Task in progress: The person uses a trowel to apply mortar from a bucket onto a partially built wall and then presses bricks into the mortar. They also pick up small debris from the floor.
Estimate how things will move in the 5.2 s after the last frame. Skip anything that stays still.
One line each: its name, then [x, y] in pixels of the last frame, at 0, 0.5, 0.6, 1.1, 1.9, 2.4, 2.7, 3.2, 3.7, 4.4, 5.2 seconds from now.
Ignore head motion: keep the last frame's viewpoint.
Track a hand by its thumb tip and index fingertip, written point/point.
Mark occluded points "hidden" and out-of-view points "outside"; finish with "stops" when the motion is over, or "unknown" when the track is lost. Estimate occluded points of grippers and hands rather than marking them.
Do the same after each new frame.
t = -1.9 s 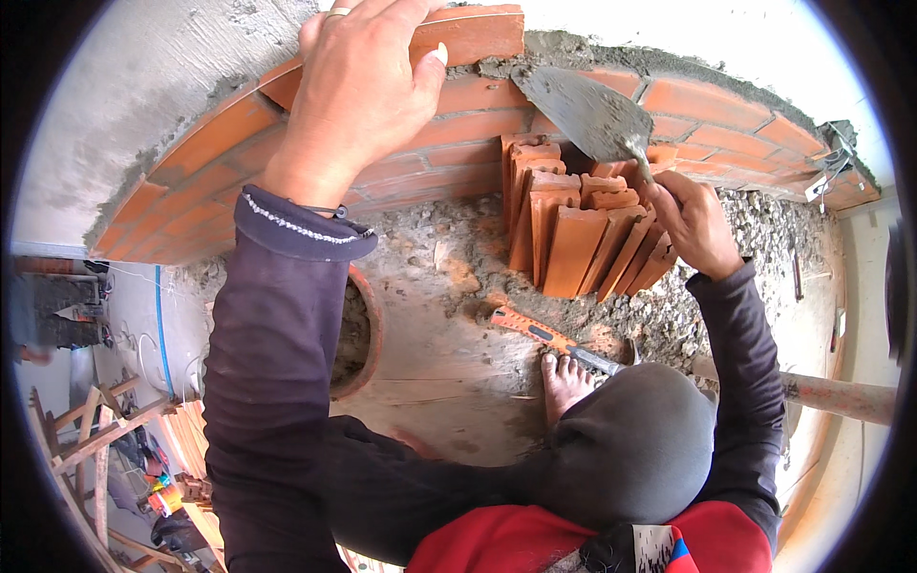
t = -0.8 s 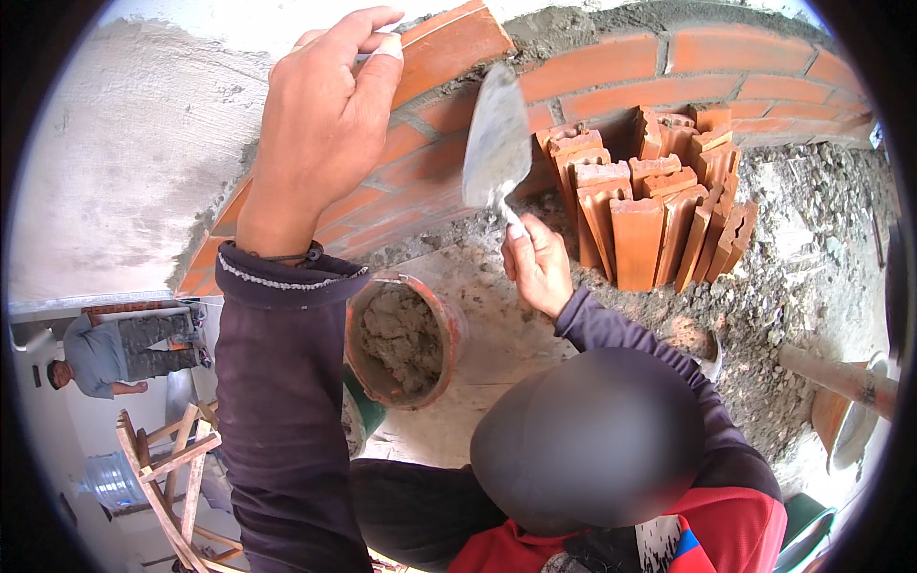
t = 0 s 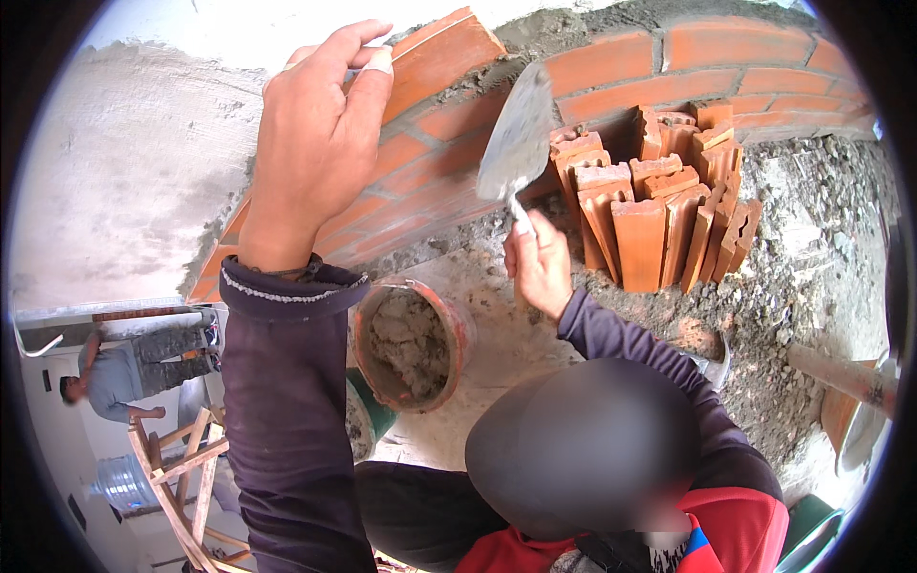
metal bricklaying trowel: [514, 155] [477, 157] [479, 163] [454, 188] [477, 170] [503, 176] [475, 157] [553, 107] [659, 74] [462, 292] [479, 337]
left hand: [380, 60]/[388, 29] [379, 56]/[388, 26] [376, 56]/[385, 26] [318, 295]/[305, 231] [361, 414]/[335, 377] [366, 417]/[338, 379] [364, 418]/[335, 382] [373, 438]/[350, 398] [387, 447]/[364, 397] [469, 509]/[476, 448] [426, 538]/[434, 500]
right hand: [513, 222]/[514, 242] [491, 218]/[500, 237] [493, 224]/[504, 241] [490, 239]/[493, 265] [495, 226]/[505, 242] [512, 234]/[521, 245] [491, 216]/[501, 235] [608, 188]/[630, 178] [713, 151]/[730, 145] [526, 298]/[551, 294] [512, 342]/[546, 337]

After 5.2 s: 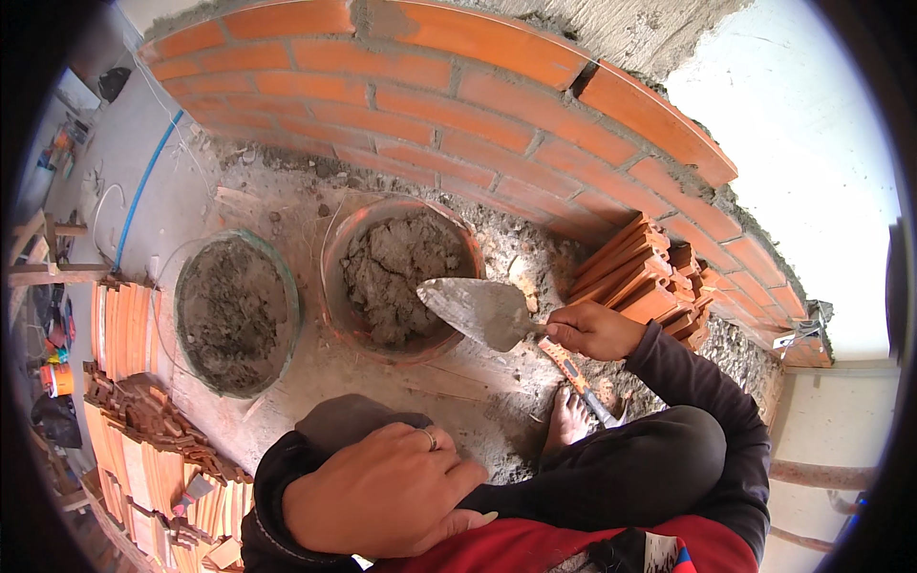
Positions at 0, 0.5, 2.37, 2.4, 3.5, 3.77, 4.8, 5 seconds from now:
metal bricklaying trowel: [494, 314] [492, 322] [532, 357] [534, 358] [558, 355] [612, 250] [663, 207] [644, 192]
left hand: [480, 525]/[465, 478] [465, 547]/[458, 500] [311, 488]/[339, 485] [309, 487]/[339, 484] [324, 504]/[363, 484] [331, 511]/[366, 488] [366, 535]/[402, 506] [372, 532]/[409, 506]
right hand: [547, 333]/[557, 342] [547, 345]/[559, 354] [570, 369]/[561, 350] [572, 370]/[563, 351] [595, 386]/[606, 401] [609, 325]/[614, 334] [647, 276]/[653, 289] [638, 266]/[646, 276]

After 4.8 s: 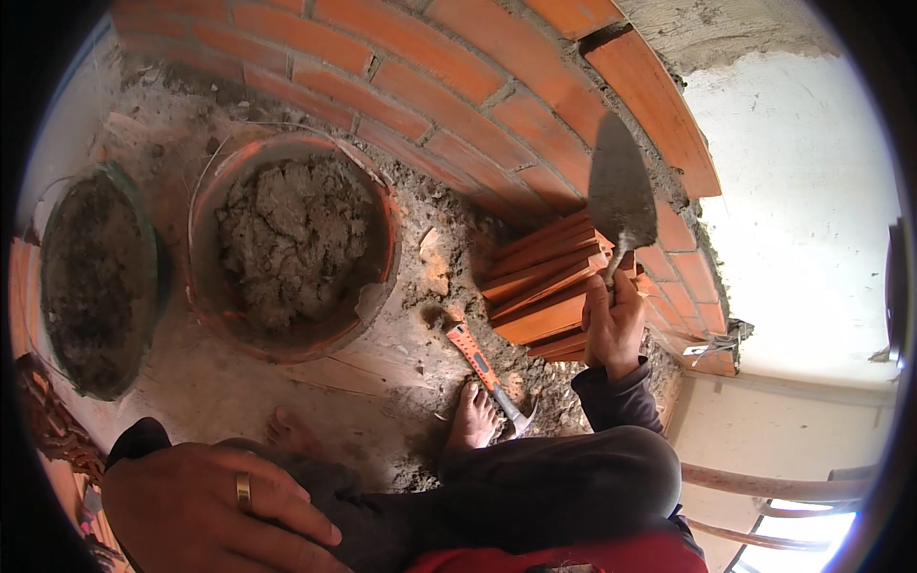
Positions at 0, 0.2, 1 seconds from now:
metal bricklaying trowel: [623, 203] [605, 182] [538, 195]
left hand: outside outside outside/[343, 570]
right hand: [592, 274]/[594, 289] [583, 262]/[588, 273] [538, 285]/[543, 285]

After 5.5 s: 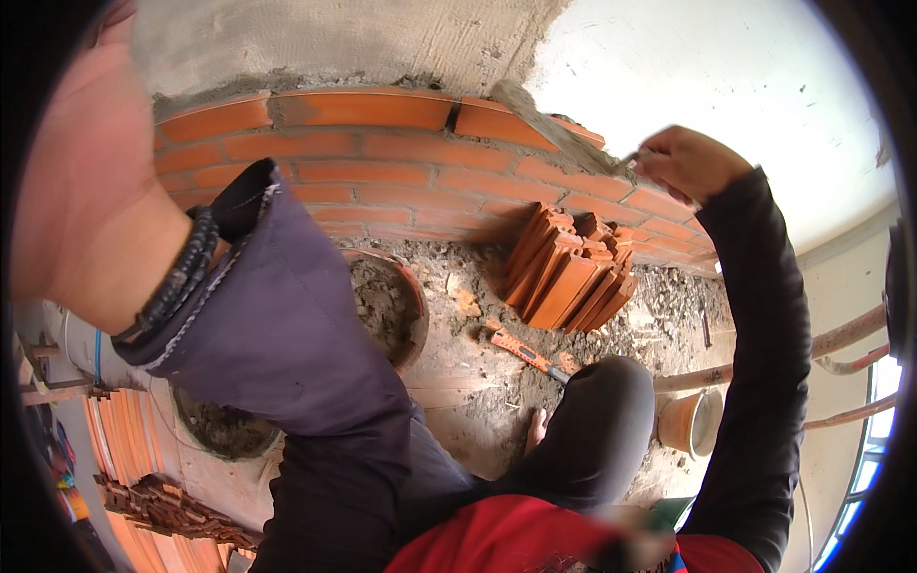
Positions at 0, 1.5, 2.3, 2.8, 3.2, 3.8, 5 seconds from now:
metal bricklaying trowel: [570, 142] [585, 119] [568, 117] [548, 108] [507, 177] [449, 279] [410, 270]
right hand: [644, 170]/[656, 188] [642, 123]/[649, 135] [625, 121]/[629, 133] [604, 111]/[613, 125] [579, 217]/[578, 208] [487, 279]/[492, 262] [439, 274]/[455, 255]

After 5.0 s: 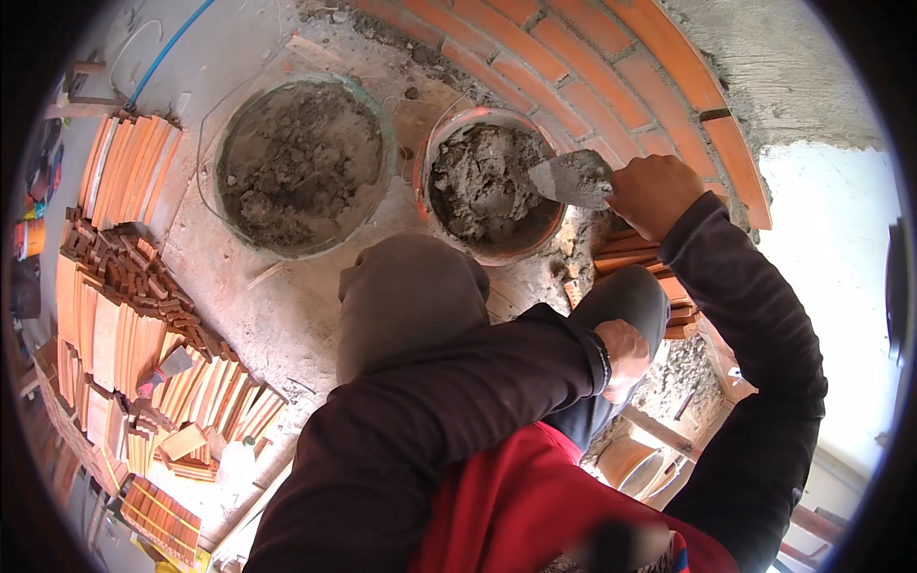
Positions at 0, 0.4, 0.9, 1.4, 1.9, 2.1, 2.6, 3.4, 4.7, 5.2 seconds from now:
metal bricklaying trowel: [580, 179] [537, 227] [566, 212] [776, 184] [781, 180] [672, 225] [595, 199] [582, 216] [549, 217] [621, 205]
left hand: [605, 385]/[610, 373] [611, 388]/[613, 375] [607, 405]/[604, 397] [623, 411]/[612, 401] [618, 403]/[612, 392] [611, 421]/[608, 412] [596, 432]/[595, 421] [598, 428]/[600, 420] stops
right hand: [606, 205]/[627, 200] [577, 245]/[591, 238] [617, 250]/[619, 242] [802, 233]/[799, 242] [779, 260]/[779, 259] [700, 280]/[697, 281] [602, 241]/[602, 239] [586, 258]/[584, 257] [567, 259]/[562, 243] [637, 268]/[636, 248]

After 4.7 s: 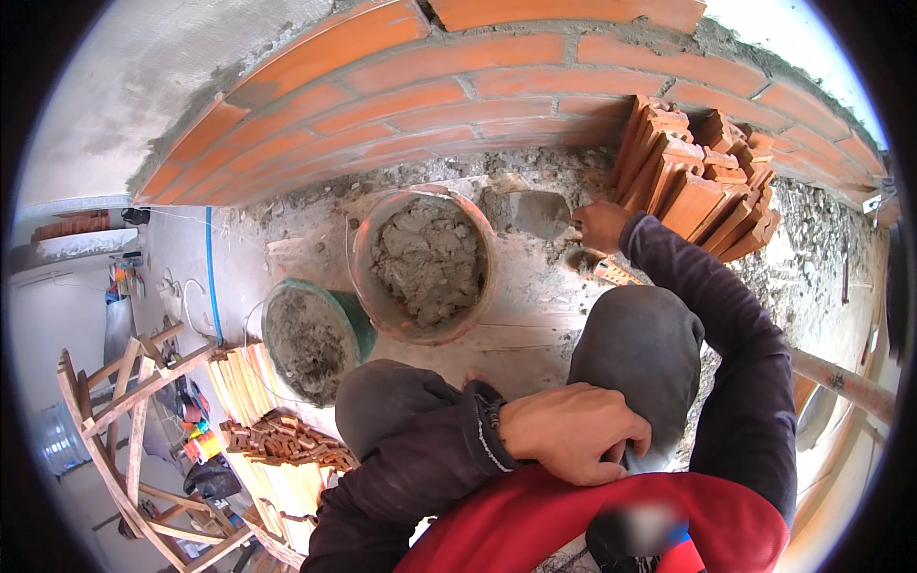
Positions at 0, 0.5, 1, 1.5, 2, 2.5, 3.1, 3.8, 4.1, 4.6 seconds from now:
metal bricklaying trowel: [540, 213] [542, 171] [434, 240] [456, 186] [483, 221] [483, 255] outside outside outside outside
left hand: [610, 470]/[627, 451] [614, 471]/[630, 452] [627, 459]/[640, 443] [630, 429]/[641, 408] [643, 421]/[652, 402] [636, 423]/[636, 406] [633, 424]/[639, 411] [631, 426]/[646, 405] stops
right hand: [587, 239]/[577, 223] [617, 223]/[606, 195] [504, 251]/[512, 229] [523, 176]/[526, 160] [530, 215]/[530, 193] [535, 257]/[554, 235] outside outside outside outside

